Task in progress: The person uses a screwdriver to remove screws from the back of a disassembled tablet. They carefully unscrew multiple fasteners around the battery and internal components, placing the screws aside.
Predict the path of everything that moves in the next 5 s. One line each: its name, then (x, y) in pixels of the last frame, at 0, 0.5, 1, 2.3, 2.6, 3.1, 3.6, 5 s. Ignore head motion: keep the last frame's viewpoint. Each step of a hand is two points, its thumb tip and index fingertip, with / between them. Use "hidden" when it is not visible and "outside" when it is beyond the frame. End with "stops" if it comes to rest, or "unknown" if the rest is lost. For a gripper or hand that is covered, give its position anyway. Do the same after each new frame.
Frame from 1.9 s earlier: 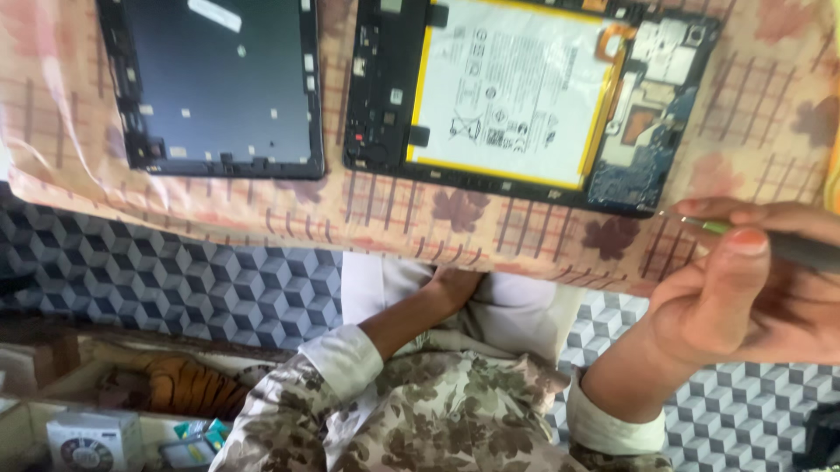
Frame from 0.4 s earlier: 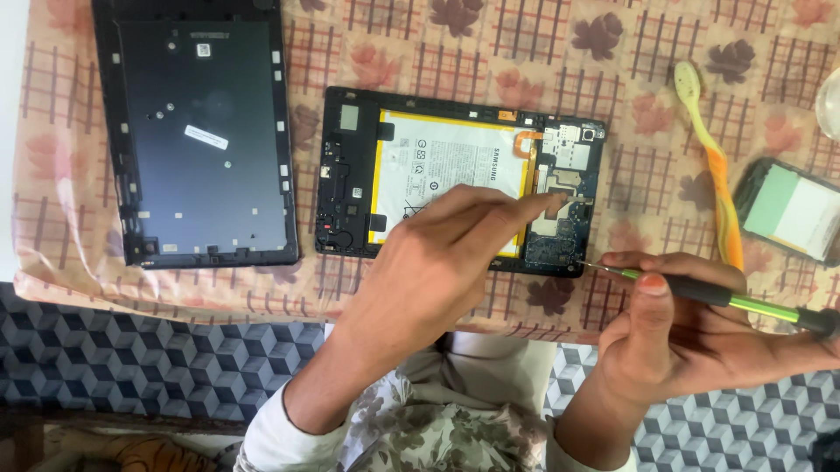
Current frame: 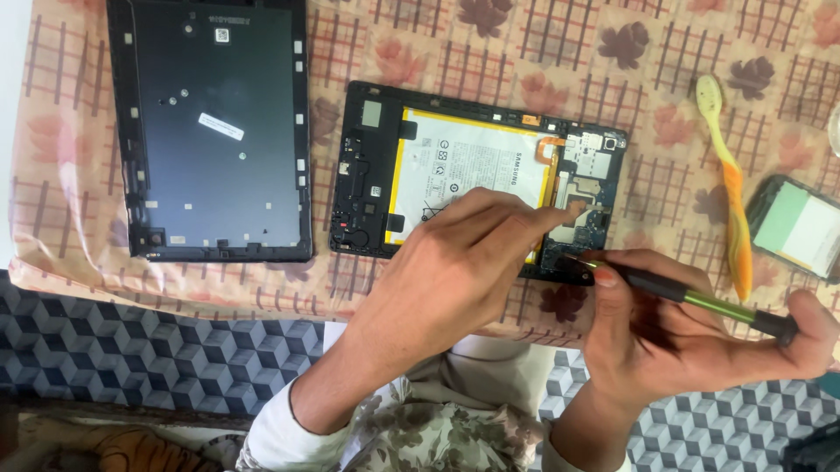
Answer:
green and black screwdriver: (682, 294) (674, 282) (690, 289) (731, 313) (709, 291) (688, 278) (658, 277) (675, 254)
left hand: (518, 240)/(558, 206) (502, 255)/(547, 215) (540, 275)/(564, 214) (538, 306)/(573, 253) (508, 304)/(569, 215) (495, 270)/(507, 159) (494, 266)/(496, 152) (490, 269)/(478, 163)
right hand: (620, 266)/(768, 298) (612, 261)/(749, 288) (629, 263)/(786, 295) (674, 279)/outside (643, 263)/(839, 320) (630, 250)/(787, 293) (610, 254)/(760, 295) (628, 245)/(789, 255)

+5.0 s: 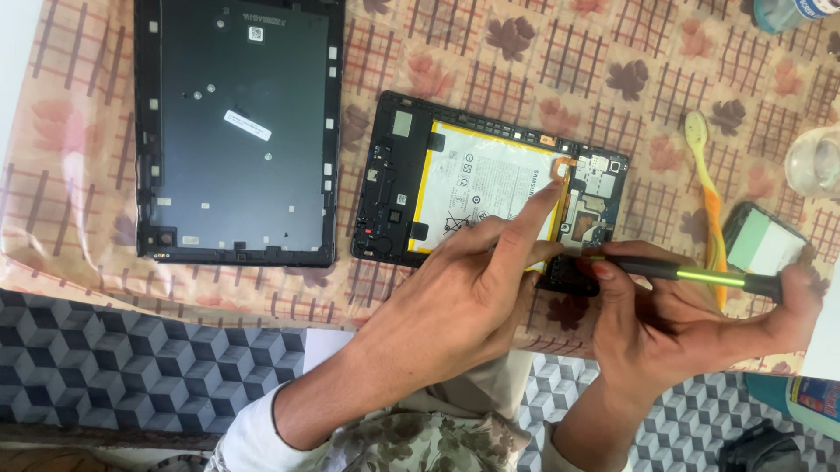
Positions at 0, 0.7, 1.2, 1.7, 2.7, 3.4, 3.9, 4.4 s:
green and black screwdriver: (673, 271) (675, 270) (669, 278) (665, 283) (644, 253) (651, 262) (663, 254) (619, 237)
left hand: (521, 281)/(537, 182) (521, 278)/(535, 182) (508, 291)/(542, 187) (516, 278)/(541, 180) (507, 285)/(536, 185) (506, 295)/(534, 194) (425, 354)/(391, 214) (471, 340)/(459, 291)
right hand: (626, 261)/(776, 275) (621, 263)/(770, 275) (621, 262)/(759, 283) (611, 266)/(746, 296) (611, 272)/(723, 256) (619, 280)/(752, 248) (636, 262)/(685, 244) (620, 257)/(653, 233)

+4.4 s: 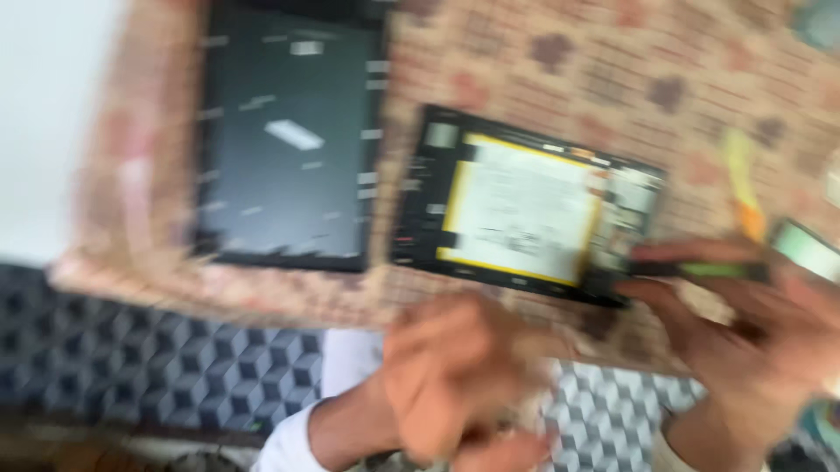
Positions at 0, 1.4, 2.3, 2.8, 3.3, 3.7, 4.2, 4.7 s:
green and black screwdriver: (682, 270) (743, 296) (688, 312) (692, 341) (683, 316) (712, 328) hidden hidden
left hand: (545, 351)/(545, 301) (587, 300)/(642, 235) (630, 308)/(670, 215) (567, 304)/(580, 215) (564, 322)/(586, 229) (557, 324)/(584, 229) (568, 314)/(588, 226) (547, 338)/(577, 222)
right hand: (680, 290)/(722, 270) (696, 312)/(717, 273) (740, 360)/(686, 313) (745, 394)/(803, 413) (763, 370)/(749, 327) (764, 387)/(779, 349) (781, 388)/(769, 346) (745, 350)/(760, 323)

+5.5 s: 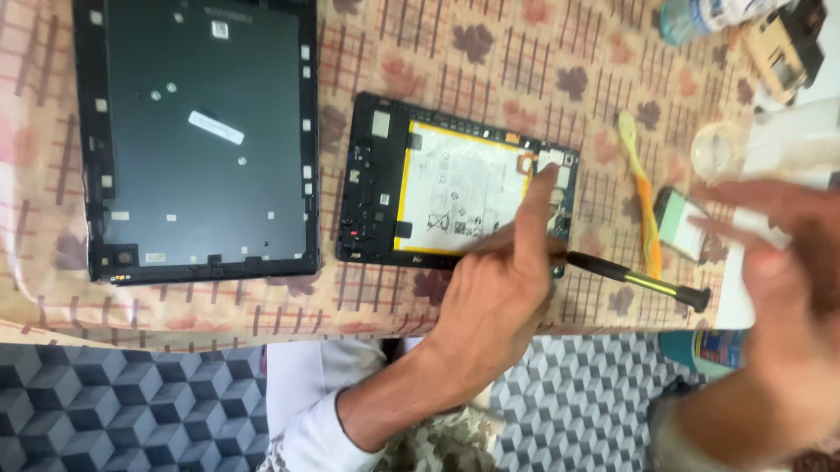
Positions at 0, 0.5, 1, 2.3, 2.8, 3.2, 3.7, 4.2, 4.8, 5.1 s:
green and black screwdriver: (626, 275) (623, 243) (621, 236) (618, 244) (651, 284) (672, 350) (638, 362) (645, 350) (636, 264) (656, 281)
left hand: (521, 275)/(537, 170) (525, 263)/(531, 156) (453, 204)/(412, 110) (466, 216)/(446, 130) (462, 212)/(444, 145) (474, 219)/(458, 166) (513, 268)/(502, 257) (492, 268)/(487, 257) (285, 227)/(279, 203) (310, 187)/(305, 178)
right hand: (705, 216)/(738, 172) (593, 243)/(709, 228) (581, 239)/(700, 219) (584, 261)/(649, 232) (597, 288)/(597, 268) (656, 353)/(631, 329) (663, 329)/(650, 306) (630, 314)/(632, 290) (622, 280)/(655, 269) (642, 280)/(682, 282)

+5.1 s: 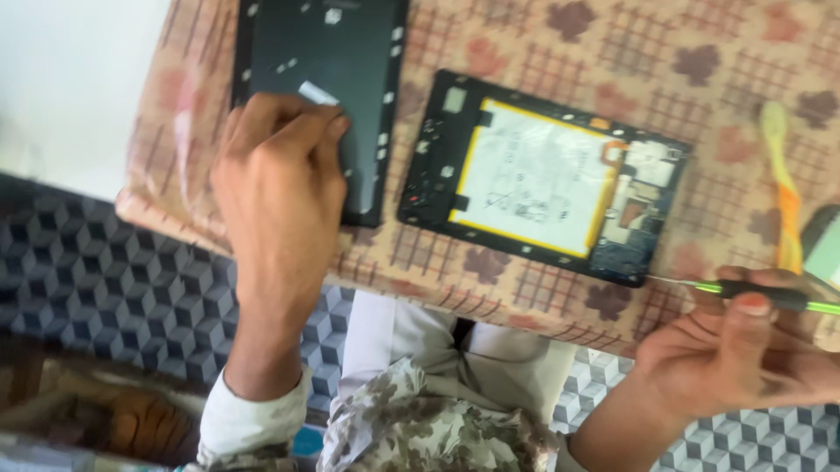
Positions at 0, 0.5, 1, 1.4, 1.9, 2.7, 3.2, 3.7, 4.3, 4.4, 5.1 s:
green and black screwdriver: (781, 298) (776, 309) (782, 316) (781, 316) (778, 315) (741, 252) (715, 238) (714, 235) (720, 255) (726, 256) (677, 231)
left hand: (332, 125)/(333, 120) (312, 123)/(310, 127) (298, 129)/(298, 127) (278, 134)/(281, 136) (283, 146)/(294, 128) (568, 201)/(583, 190) (575, 191)/(585, 179) (563, 213)/(587, 199) (549, 225)/(597, 188) (552, 229)/(600, 192) (555, 232)/(586, 205)
right hand: (752, 291)/(837, 308) (745, 311)/outside (759, 312)/outside (755, 315)/outside (754, 306)/(792, 314) (707, 237)/outside (681, 230)/(804, 241) (671, 205)/(820, 225) (680, 236)/outside (678, 251)/outside (651, 231)/(754, 201)

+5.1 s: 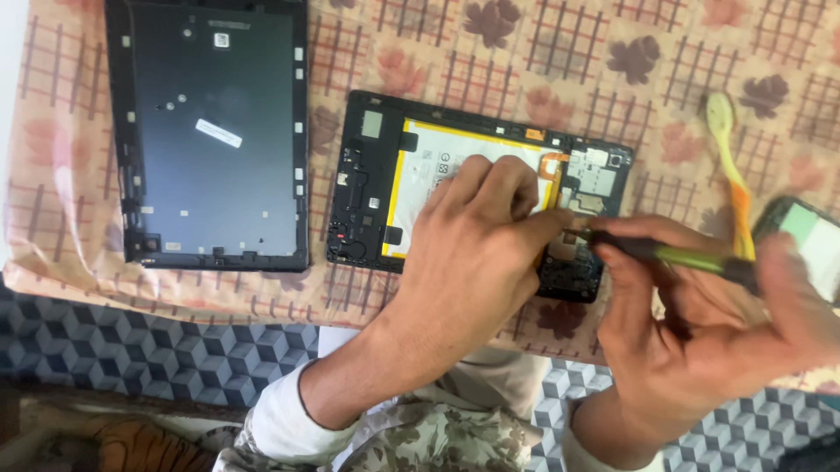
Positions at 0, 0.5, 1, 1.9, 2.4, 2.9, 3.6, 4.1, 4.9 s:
green and black screwdriver: (663, 253) (622, 225) (649, 221) (663, 241) (639, 248) (692, 230) (682, 241) (702, 294) (705, 262)
left hand: (528, 249)/(561, 219) (527, 248)/(551, 227) (520, 245)/(543, 223) (520, 244)/(533, 222) (524, 243)/(529, 217) (523, 241)/(535, 209) (525, 238)/(539, 202) (518, 245)/(543, 191) (521, 254)/(538, 213)
right hand: (633, 246)/(753, 228) (596, 226)/(701, 186) (612, 211)/(735, 187) (634, 248)/(724, 200) (625, 266)/(675, 210) (650, 249)/(677, 205) (637, 269)/(656, 230) (637, 299)/(663, 276) (660, 269)/(830, 253)

